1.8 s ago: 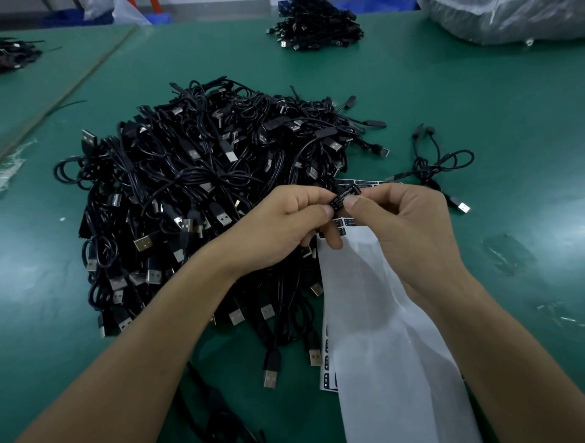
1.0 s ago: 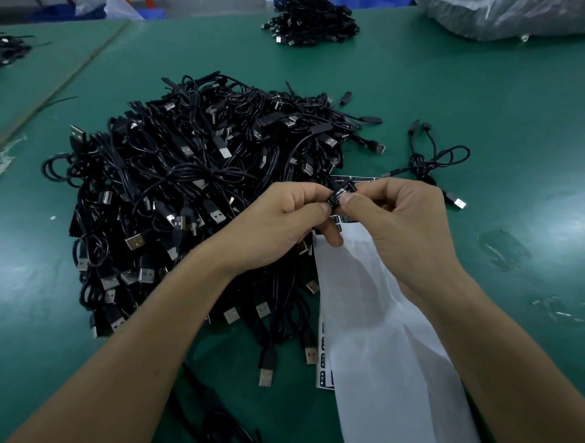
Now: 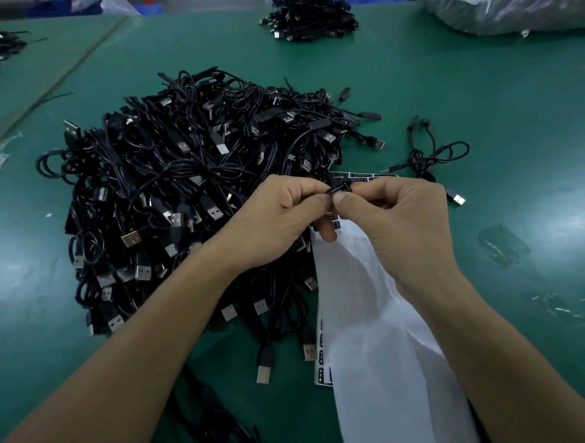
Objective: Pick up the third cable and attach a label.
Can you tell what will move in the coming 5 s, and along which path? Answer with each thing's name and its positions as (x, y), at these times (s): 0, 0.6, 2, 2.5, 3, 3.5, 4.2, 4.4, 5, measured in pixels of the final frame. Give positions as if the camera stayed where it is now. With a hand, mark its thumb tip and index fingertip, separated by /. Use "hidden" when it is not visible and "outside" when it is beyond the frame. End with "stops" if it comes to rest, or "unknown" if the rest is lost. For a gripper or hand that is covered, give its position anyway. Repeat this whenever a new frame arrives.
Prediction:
small black label sticker: (340, 187) (341, 184) (339, 181) (341, 178) stops
left hand: (327, 196)/(346, 211) (330, 193)/(352, 205) (323, 190)/(341, 206) (325, 181)/(338, 212) (328, 186)/(331, 222) (330, 188)/(337, 216) stops
right hand: (335, 192)/(338, 199) (329, 186)/(339, 188) (344, 182)/(345, 184) (348, 176)/(346, 181) (353, 173)/(351, 177) (349, 177)/(345, 189) (349, 181)/(340, 192) (352, 177)/(345, 190) (350, 183)/(341, 195)

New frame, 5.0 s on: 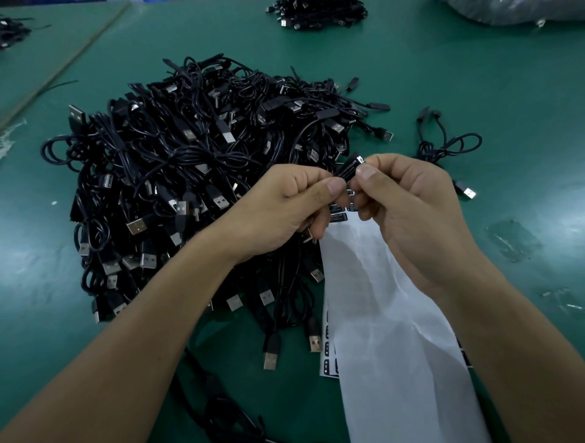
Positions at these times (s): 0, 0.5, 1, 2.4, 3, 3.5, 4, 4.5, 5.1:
black bundled USB cable: (286, 274) (286, 275) (285, 275) (285, 275) (285, 274) (285, 276) (285, 278) (285, 272) (288, 254)
small black label sticker: (350, 166) (350, 167) (350, 168) (347, 169) (347, 168) (350, 167) (344, 181) (346, 181) (314, 137)
left hand: (337, 179)/(343, 207) (338, 182)/(343, 208) (337, 183)/(344, 209) (337, 180)/(344, 209) (333, 182)/(345, 211) (331, 179)/(343, 210) (348, 192)/(335, 198) (329, 186)/(338, 202) (312, 159)/(310, 160)
right hand: (359, 173)/(350, 185) (358, 173)/(349, 186) (358, 171)/(349, 184) (352, 165)/(353, 175) (350, 165)/(354, 168) (341, 171)/(343, 168) (356, 165)/(349, 195) (366, 162)/(352, 197) (269, 237)/(279, 238)

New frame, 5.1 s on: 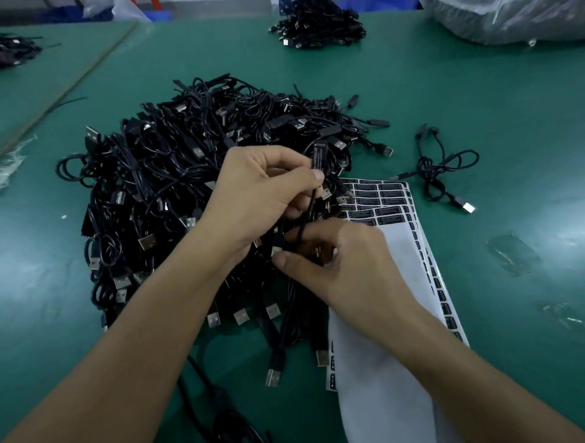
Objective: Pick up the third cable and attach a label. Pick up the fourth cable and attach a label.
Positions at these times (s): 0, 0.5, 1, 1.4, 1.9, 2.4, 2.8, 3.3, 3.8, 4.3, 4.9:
black bundled USB cable: (295, 269) (375, 215) (441, 174) (455, 169) stops
black bundled USB cable: (297, 153) (297, 153) (297, 153) (297, 153) (297, 153) (302, 144) (282, 204) (275, 239) (288, 259) (284, 263) (283, 264)
small black label sticker: (319, 156) (336, 67) hidden hidden hidden hidden hidden hidden hidden hidden hidden
white backing sheet with black labels: (382, 343) (382, 343) (382, 343) (382, 343) (382, 343) (382, 343) (382, 343) (382, 343) (382, 343) (384, 314) (377, 314)
left hand: (317, 176)/(315, 178) (262, 117)/(287, 144) (281, 141)/(293, 160) (260, 141)/(275, 151) (280, 174)/(286, 156) (243, 110)/(278, 147) (242, 83)/(309, 134) (312, 175)/(331, 195) (361, 252)/(328, 226) (355, 250)/(338, 225) (359, 247)/(320, 223)
right hand: (276, 252)/(286, 253) (356, 170)/(341, 186) (439, 140)/(452, 146) (352, 136)/(351, 151) (294, 144)/(326, 132) (291, 87)/(291, 120) (283, 186)/(274, 207) (382, 202)/(378, 198) (355, 203)/(372, 210) (354, 245)/(353, 219) (354, 233)/(351, 210)

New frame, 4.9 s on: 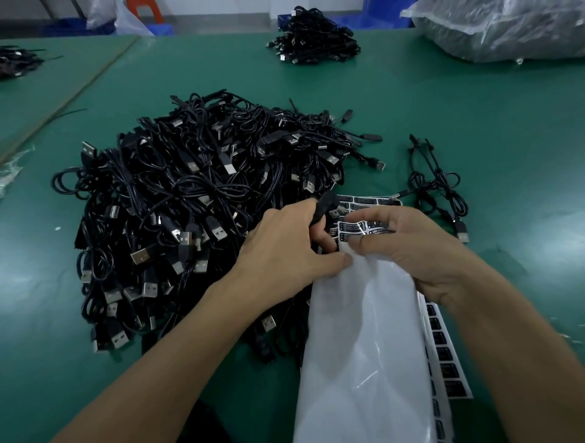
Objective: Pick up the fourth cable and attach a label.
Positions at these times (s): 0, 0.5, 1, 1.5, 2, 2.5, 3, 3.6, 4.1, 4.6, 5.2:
black bundled USB cable: (274, 279) (272, 279) (263, 270) (255, 270) (259, 275) (267, 288) (271, 289) (273, 292) (274, 296) (275, 289) (278, 286)
small black label sticker: hidden hidden (335, 248) (338, 235) (339, 223) (353, 203) (356, 198) (332, 220) (332, 210) (332, 201) (343, 197)
left hand: (350, 262)/(311, 238) (336, 255)/(303, 234) (316, 236)/(294, 228) (325, 227)/(289, 214) (334, 232)/(297, 221) (305, 193)/(332, 214) (314, 193)/(329, 205) (321, 210)/(326, 205) (339, 215)/(341, 227) (318, 186)/(325, 193) (324, 189)/(331, 193)
right hand: (345, 247)/(343, 224) (346, 245)/(343, 226) (352, 246)/(355, 225) (355, 213)/(355, 224) (343, 216)/(341, 242) (350, 208)/(348, 216) (351, 204)/(356, 206) (325, 226)/(333, 239) (332, 228)/(338, 245) (329, 222)/(353, 197) (335, 208)/(338, 208)

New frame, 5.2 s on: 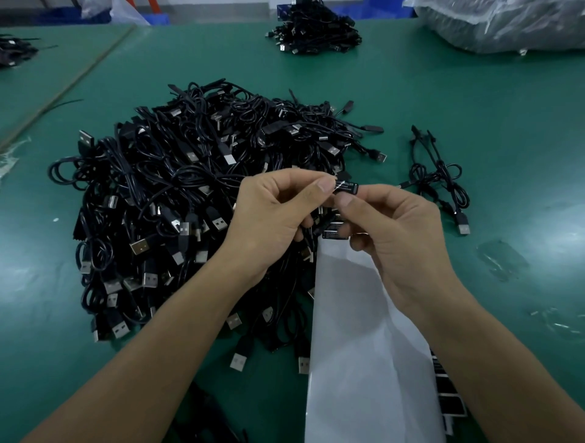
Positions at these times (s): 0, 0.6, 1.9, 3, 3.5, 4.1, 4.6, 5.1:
small black label sticker: (345, 187) (362, 178) (350, 192) (344, 196) stops
left hand: (325, 180)/(332, 183) (351, 216)/(342, 179) (338, 215)/(344, 208) (337, 215)/(338, 211) stops
right hand: (336, 199)/(339, 198) (364, 184)/(358, 191) (352, 195)/(349, 204) (349, 198)/(348, 209) stops

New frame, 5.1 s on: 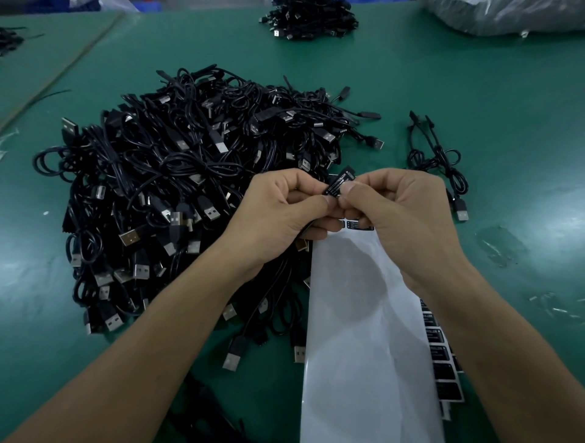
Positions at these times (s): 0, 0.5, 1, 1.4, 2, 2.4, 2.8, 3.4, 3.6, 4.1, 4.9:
black bundled USB cable: (276, 277) (276, 277) (276, 277) (277, 277) (277, 277) (277, 277) (276, 277) (276, 278) (276, 277) (275, 278) (279, 247)
small black label sticker: (340, 182) (340, 182) (340, 182) (341, 181) (341, 182) (340, 182) (340, 182) (340, 184) (339, 184) (337, 187) (304, 135)
left hand: (333, 202)/(332, 201) (333, 202)/(331, 202) (335, 203)/(333, 204) (332, 202)/(329, 200) (332, 202)/(330, 200) (333, 202)/(330, 202) (331, 201)/(328, 200) (328, 202)/(327, 204) (329, 202)/(328, 204) (336, 197)/(329, 204) (302, 144)/(305, 165)
right hand: (343, 186)/(344, 196) (342, 184)/(342, 194) (342, 182)/(342, 192) (344, 183)/(343, 193) (343, 183)/(343, 195) (343, 183)/(343, 192) (342, 181)/(342, 191) (339, 181)/(347, 189) (335, 176)/(362, 188) (341, 174)/(341, 190) (267, 250)/(269, 232)

